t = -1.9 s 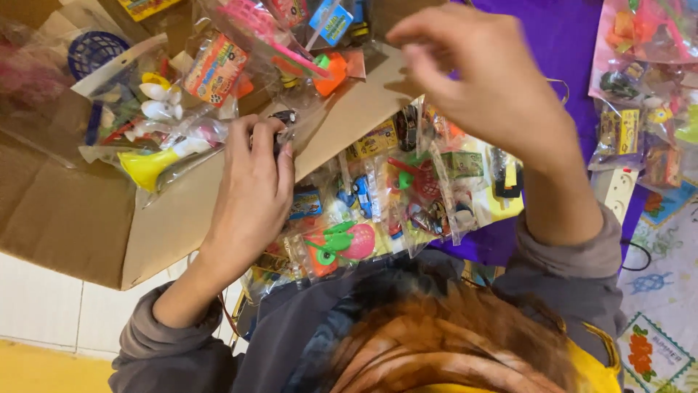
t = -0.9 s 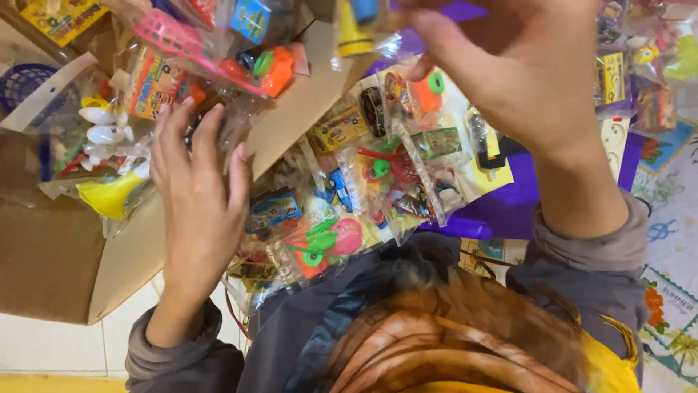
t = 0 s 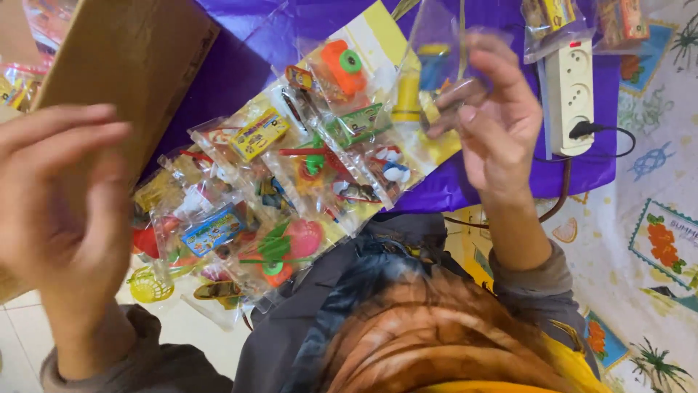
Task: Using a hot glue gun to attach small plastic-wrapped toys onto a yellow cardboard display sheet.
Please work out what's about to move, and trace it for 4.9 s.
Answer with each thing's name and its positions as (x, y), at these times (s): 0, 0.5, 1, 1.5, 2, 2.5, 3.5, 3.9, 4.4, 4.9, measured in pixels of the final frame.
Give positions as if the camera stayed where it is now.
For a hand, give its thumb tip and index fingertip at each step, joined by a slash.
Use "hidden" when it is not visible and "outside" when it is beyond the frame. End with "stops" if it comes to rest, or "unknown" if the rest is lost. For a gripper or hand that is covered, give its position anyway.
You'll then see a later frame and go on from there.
bagged yellow and blue toy binoculars: (423, 83) (399, 103) (333, 41) (334, 73) (333, 112) (334, 119) (338, 119) stops
black and yellow hot glue gun: (434, 111) (430, 106) (427, 101) (453, 114) (470, 128) (464, 125) (461, 122) (460, 122) (463, 125) (463, 129)
left hand: (102, 140)/(114, 123) (384, 111)/(388, 72) (322, 42)/(333, 6) (334, 54)/(330, 21) (348, 114)/(349, 80) (351, 124)/(352, 89) (354, 125)/(355, 92) (351, 126)/(354, 93) (351, 128)/(354, 94) (355, 131)/(358, 95)
right hand: (459, 109)/(472, 56) (451, 162)/(457, 95) (471, 114)/(449, 84) (456, 119)/(463, 93) (474, 134)/(469, 122) (471, 133)/(465, 115) (472, 133)/(463, 114) (472, 133)/(462, 114) (473, 136)/(465, 119) (473, 142)/(473, 127)

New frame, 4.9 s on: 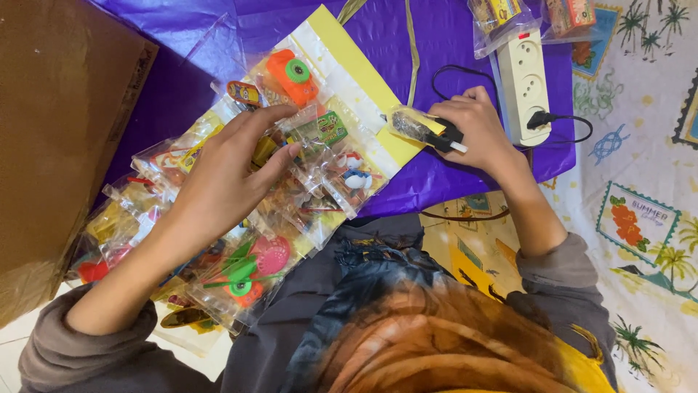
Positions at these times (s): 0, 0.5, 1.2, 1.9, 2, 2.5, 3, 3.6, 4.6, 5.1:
bagged yellow and blue toy binoculars: (276, 143) (283, 141) (314, 121) (401, 156) (398, 157) (403, 153) (397, 152) (399, 149) (393, 147) (395, 153)
black and yellow hot glue gun: (423, 129) (423, 130) (427, 132) (470, 110) (478, 112) (463, 123) (432, 130) (428, 128) (423, 127) (448, 118)
left hand: (295, 149)/(296, 111) (305, 146)/(305, 107) (332, 124)/(327, 86) (392, 161)/(400, 141) (382, 149)/(393, 139) (391, 172)/(403, 139) (383, 176)/(396, 140) (391, 171)/(396, 140) (383, 173)/(388, 139) (384, 167)/(388, 141)
right hand: (432, 142)/(431, 128) (431, 145)/(439, 135) (436, 146)/(444, 141) (414, 147)/(431, 133) (420, 143)/(438, 135) (418, 146)/(427, 143) (417, 146)/(430, 143) (414, 145)/(428, 144) (409, 144)/(424, 143) (428, 146)/(441, 137)

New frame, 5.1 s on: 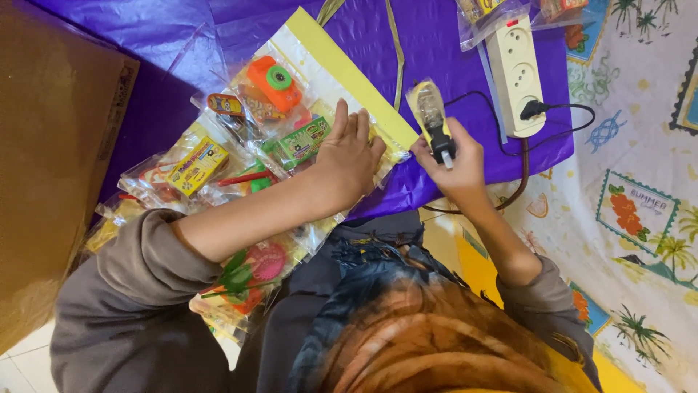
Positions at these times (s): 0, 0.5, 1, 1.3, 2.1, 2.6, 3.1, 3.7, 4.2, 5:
bagged yellow and blue toy binoculars: (382, 155) (382, 154) (382, 155) (383, 152) (366, 134) (358, 128) stops
black and yellow hot glue gun: (432, 118) (414, 118) (413, 113) (424, 94) (438, 144) (414, 139) (412, 138) (414, 139) (416, 141) (420, 144)
left hand: (371, 171)/(375, 143) (368, 173)/(374, 141) (388, 192)/(370, 135) (412, 197)/(367, 134) (379, 129)/(354, 142) (373, 101)/(340, 103) (372, 101)/(341, 101) (372, 102)/(340, 105) (373, 104)/(341, 106) (374, 106)/(344, 111)
right hand: (414, 147)/(426, 138) (401, 147)/(417, 137) (406, 144)/(417, 131) (400, 141)/(407, 120) (432, 158)/(442, 147) (425, 139)/(427, 138) (424, 138)/(429, 136) (425, 139)/(437, 142) (426, 139)/(444, 147) (436, 148)/(448, 150)

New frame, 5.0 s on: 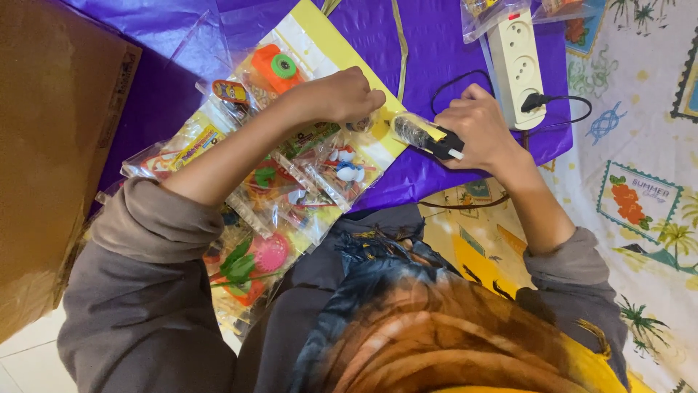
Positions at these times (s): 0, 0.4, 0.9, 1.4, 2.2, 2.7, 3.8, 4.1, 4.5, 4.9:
bagged yellow and blue toy binoculars: (365, 121) (376, 129) (382, 143) (385, 145) (380, 149) (381, 145) (371, 133) (371, 131) (370, 128) (368, 126)
black and yellow hot glue gun: (425, 135) (438, 130) (457, 76) (403, 57) (371, 71) (424, 69) (472, 144) (475, 144) (471, 152) (439, 143)
left hand: (381, 96)/(351, 99) (397, 140)/(362, 124) (390, 172)/(377, 123) (386, 183)/(381, 123) (388, 185)/(381, 126) (404, 176)/(375, 129) (393, 139)/(394, 141) (394, 134)/(385, 129) (391, 125)/(381, 125) (375, 99)/(360, 96)
right hand: (442, 139)/(453, 140) (452, 145)/(456, 139) (429, 104)/(440, 108) (384, 84)/(398, 97) (363, 100)/(396, 103) (407, 99)/(414, 94) (463, 142)/(469, 138) (465, 146)/(469, 141) (459, 148)/(467, 147) (436, 147)/(445, 136)

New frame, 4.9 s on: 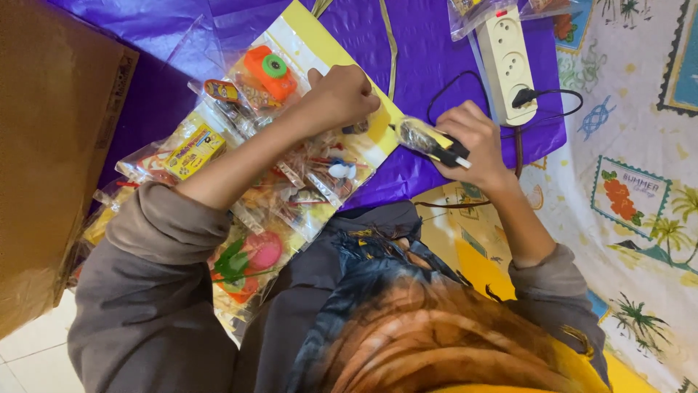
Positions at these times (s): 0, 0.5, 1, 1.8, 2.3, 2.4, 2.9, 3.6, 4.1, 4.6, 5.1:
bagged yellow and blue toy binoculars: (360, 124) (359, 125) (361, 129) (366, 134) (378, 140) (381, 143) hidden hidden hidden hidden hidden
black and yellow hot glue gun: (429, 141) (415, 133) (418, 135) (424, 139) (452, 130) (453, 131) (452, 132) (454, 131) (453, 129) (441, 136) (450, 140)
left hand: (366, 99)/(350, 95) (369, 99)/(351, 99) (368, 102)/(354, 107) (368, 107)/(353, 127) (391, 138)/(370, 128) (388, 147)/(371, 127) (392, 149)/(377, 124) (393, 155)/(375, 129) (390, 149)/(383, 136) (394, 138)/(390, 134) (391, 135)/(388, 132)
right hand: (426, 144)/(435, 134) (415, 137)/(424, 126) (421, 141)/(433, 132) (430, 147)/(445, 139) (450, 139)/(456, 143) (452, 141)/(458, 144) (446, 136)/(449, 143) (450, 137)/(449, 142) (453, 141)/(445, 146) (439, 148)/(431, 152) (450, 152)/(444, 155)

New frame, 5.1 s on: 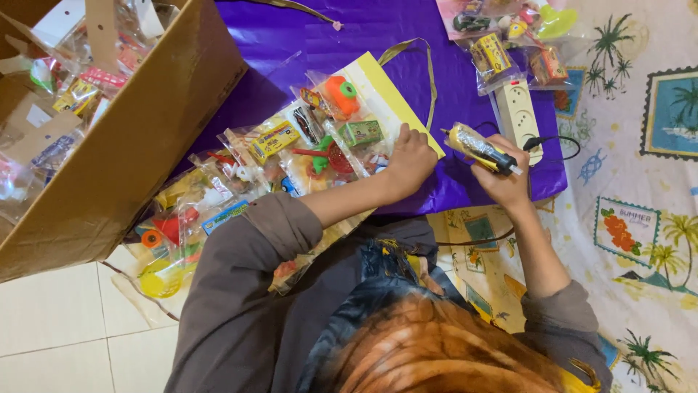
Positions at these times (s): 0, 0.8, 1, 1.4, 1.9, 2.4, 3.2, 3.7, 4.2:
black and yellow hot glue gun: (480, 148) (491, 162) (474, 161) (460, 159) (460, 161) (461, 164) (464, 168) (467, 172) (502, 151)
left hand: (426, 155)/(423, 152) (427, 142)/(413, 143) (424, 139)/(410, 145) (420, 143)/(409, 151) (421, 146)/(414, 152) (419, 146)/(415, 151) (422, 156)/(417, 152) (421, 164)/(417, 152) (424, 176)/(422, 152)
right hand: (479, 159)/(475, 159) (485, 173)/(485, 172) (471, 168)/(474, 168) (454, 164)/(465, 166) (457, 167)/(467, 169) (462, 172)/(473, 174) (468, 176)/(477, 178) (470, 181)/(482, 182) (485, 164)/(484, 158)

